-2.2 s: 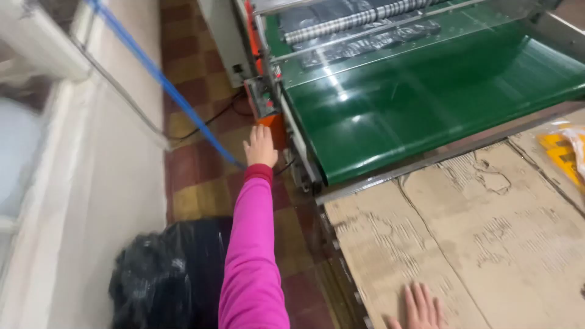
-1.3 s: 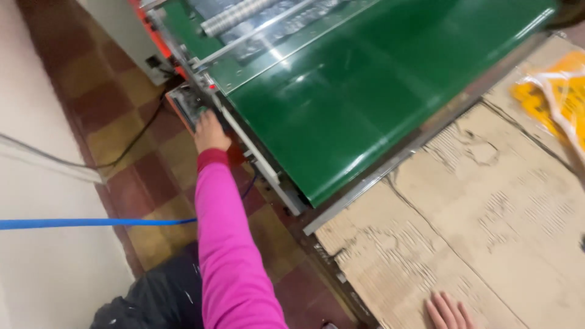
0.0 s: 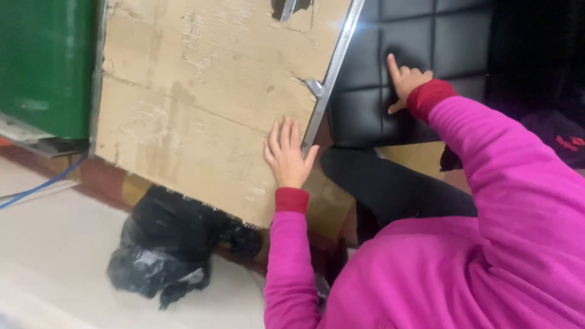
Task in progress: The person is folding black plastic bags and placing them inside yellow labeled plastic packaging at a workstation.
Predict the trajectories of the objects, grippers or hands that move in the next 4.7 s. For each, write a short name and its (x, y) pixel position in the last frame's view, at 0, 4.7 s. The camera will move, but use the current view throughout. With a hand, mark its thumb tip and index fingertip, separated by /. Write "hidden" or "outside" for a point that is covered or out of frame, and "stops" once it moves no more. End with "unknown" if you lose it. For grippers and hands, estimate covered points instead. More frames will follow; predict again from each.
left hand: (315, 147)/(295, 125) (358, 43)/(306, 27)

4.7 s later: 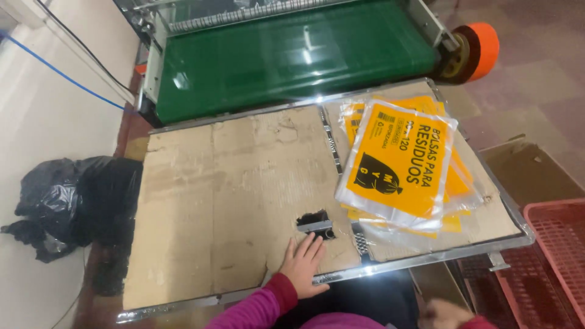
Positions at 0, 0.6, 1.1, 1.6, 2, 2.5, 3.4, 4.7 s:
black plastic bag: hidden (272, 23) (286, 87) (279, 128) (268, 157) (279, 106) (285, 160) (297, 148)
left hand: (327, 287)/(323, 244) (272, 113)/(272, 114) (248, 136)/(260, 131) (211, 278)/(221, 263) (146, 90)/(155, 75) (192, 171)/(177, 174) (185, 195)/(175, 197) (188, 139)/(185, 134)

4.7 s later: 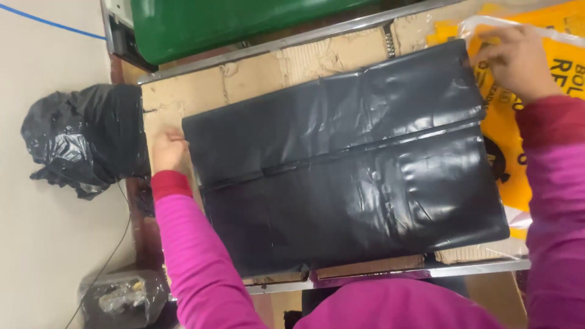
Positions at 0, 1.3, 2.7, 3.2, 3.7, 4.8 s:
black plastic bag: (343, 164) (345, 219) (364, 191) (513, 242) (566, 303) (395, 151)
yellow labeled plastic package: (539, 114) (539, 114) (539, 114) (539, 114) (509, 155) (328, 188)
left hand: (190, 135)/(186, 127) (294, 226)/(261, 203) (318, 211)/(301, 207) (479, 252)/(495, 247) (433, 194)/(433, 190) (302, 242)/(306, 237)
right hand: (468, 65)/(459, 59) (389, 186)/(406, 154) (377, 247)/(368, 235) (544, 223)/(552, 186) outside (417, 156)/(416, 139)

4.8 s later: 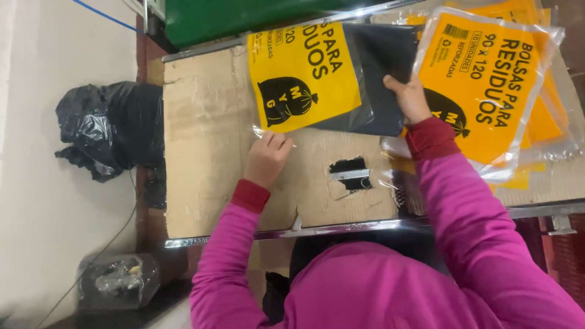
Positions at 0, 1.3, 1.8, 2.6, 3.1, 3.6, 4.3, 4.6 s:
black plastic bag: (370, 78) (339, 168) (312, 193) hidden hidden hidden hidden hidden
yellow labeled plastic package: (306, 78) (284, 90) (277, 94) (434, 207) outside outside hidden hidden
left hand: (285, 147)/(288, 140) (267, 149)/(265, 146) (253, 173)/(253, 157) unknown
right hand: (387, 79)/(388, 67) (386, 200)/(379, 190) (341, 133)/(344, 133) (422, 225)/(427, 198) outside outside (378, 93)/(345, 90) (399, 116)/(405, 94)

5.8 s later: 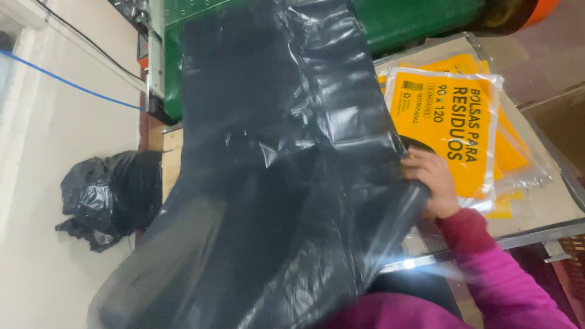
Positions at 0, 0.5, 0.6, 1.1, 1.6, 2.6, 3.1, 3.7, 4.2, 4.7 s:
black plastic bag: (274, 174) (292, 129) (297, 126) (298, 131) (312, 153) (316, 154) (316, 170) (326, 172) (341, 183) (342, 183)
left hand: (137, 288)/(122, 277) (189, 142)/(162, 128) (201, 192)/(186, 204) (208, 229)/(208, 237) (280, 209)/(261, 190) (224, 119)/(252, 126) (199, 159)/(201, 160) (194, 189)/(188, 185) (313, 194)/(302, 174) (281, 248)/(274, 222)
right hand: (406, 185)/(405, 172) (407, 104)/(406, 104) (413, 129)/(413, 130) (424, 151)/(428, 150) (370, 209)/(362, 182) (364, 64)/(367, 58) (413, 92)/(402, 94) (432, 105)/(430, 101) (331, 190)/(329, 168) (340, 219)/(338, 188)

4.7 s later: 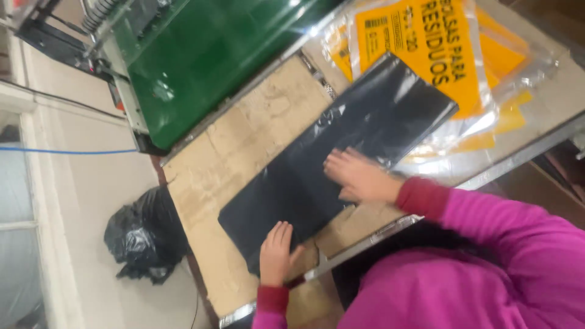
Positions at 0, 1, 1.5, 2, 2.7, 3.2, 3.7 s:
black plastic bag: (334, 160) (353, 153) (414, 129) (559, 218) (380, 111) (436, 148) (355, 159)
yellow labeled plastic package: (420, 64) (420, 64) (420, 64) (412, 68) (309, 130) (263, 142) (248, 146)
left hand: (300, 241)/(285, 220) (313, 149)/(299, 151) (429, 170)/(433, 172) (397, 134)/(390, 129) (313, 197)/(311, 197) (304, 178)/(291, 176) (282, 196)/(278, 198)
right hand: (342, 197)/(328, 168) (414, 177)/(414, 171) (448, 142)/(447, 126) outside (392, 125)/(391, 118) (494, 154)/(495, 152) (391, 173)/(388, 173)

